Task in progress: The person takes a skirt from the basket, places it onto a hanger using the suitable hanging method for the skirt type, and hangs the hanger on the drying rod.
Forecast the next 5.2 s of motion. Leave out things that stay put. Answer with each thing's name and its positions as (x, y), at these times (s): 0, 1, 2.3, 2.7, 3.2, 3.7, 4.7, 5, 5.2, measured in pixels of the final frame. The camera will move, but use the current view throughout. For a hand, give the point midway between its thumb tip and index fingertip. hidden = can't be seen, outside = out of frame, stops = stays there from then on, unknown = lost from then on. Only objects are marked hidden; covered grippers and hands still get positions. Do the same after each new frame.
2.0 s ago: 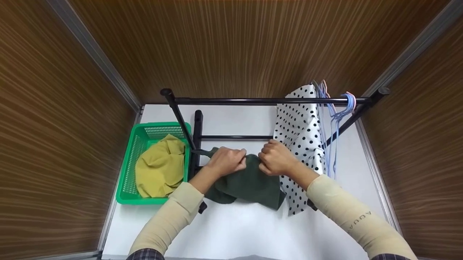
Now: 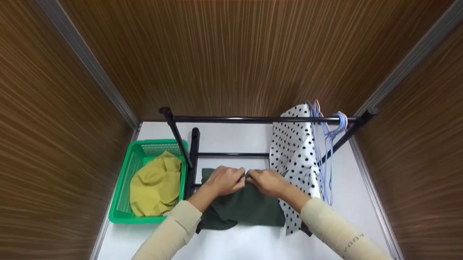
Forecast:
dark green skirt: hidden (243, 204) (250, 203) (252, 204) (252, 203) (251, 200) (252, 195) stops

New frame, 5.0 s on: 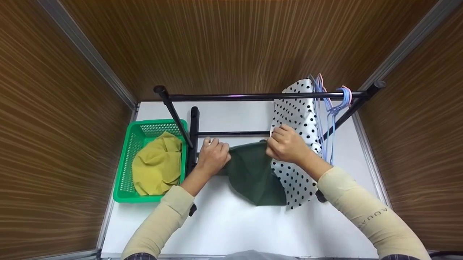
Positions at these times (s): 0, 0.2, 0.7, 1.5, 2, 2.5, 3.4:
dark green skirt: (252, 172) (251, 171) (248, 169) (245, 167) (244, 166) (243, 163) (230, 148)
left hand: (228, 147) (222, 147) (213, 148) (201, 149) (196, 150) (193, 149) (172, 126)
right hand: (275, 142) (278, 141) (279, 140) (287, 137) (292, 136) (294, 133) (297, 124)

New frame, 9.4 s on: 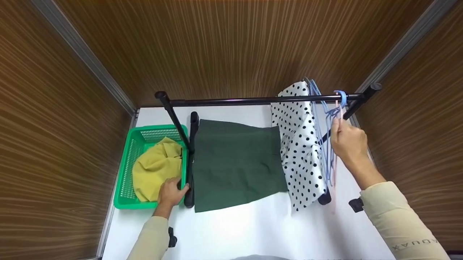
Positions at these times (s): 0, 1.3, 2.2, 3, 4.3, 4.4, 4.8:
pink wire hanger: (336, 140) (297, 150) (275, 160) (280, 157) (290, 165) stops
right hand: (340, 125) (300, 137) (279, 152) (276, 148) (293, 162) (293, 163) (292, 158)

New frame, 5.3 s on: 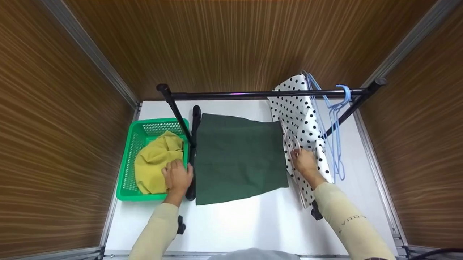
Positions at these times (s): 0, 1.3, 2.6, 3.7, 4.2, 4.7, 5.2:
pink wire hanger: (294, 158) (294, 159) (291, 156) (285, 154) (282, 153) (281, 153) (278, 154)
left hand: (191, 163) (270, 192) (254, 158) (255, 159) (261, 159) (266, 162) (274, 175)
right hand: (297, 151) (296, 151) (297, 145) (289, 143) (287, 143) stops

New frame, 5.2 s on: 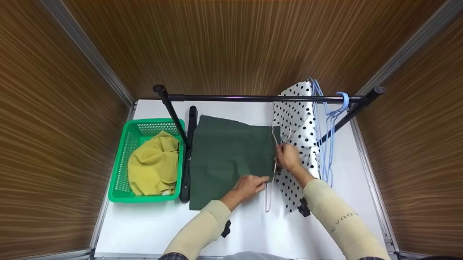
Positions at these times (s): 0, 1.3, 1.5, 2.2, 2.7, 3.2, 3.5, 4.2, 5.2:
dark green skirt: (233, 161) (235, 163) (235, 163) (235, 162) (236, 162) (235, 163) (234, 163) (237, 164) (244, 168)
pink wire hanger: (276, 159) (261, 161) (261, 160) (263, 161) (266, 160) (266, 162) (261, 162) (256, 163) (247, 162)
left hand: (271, 180) (266, 160) (265, 149) (266, 154) (269, 152) (269, 155) (266, 157) (261, 159) (251, 158)
right hand: (281, 148) (278, 161) (283, 165) (283, 163) (280, 164) (274, 163) (275, 163) (277, 164) (289, 165)

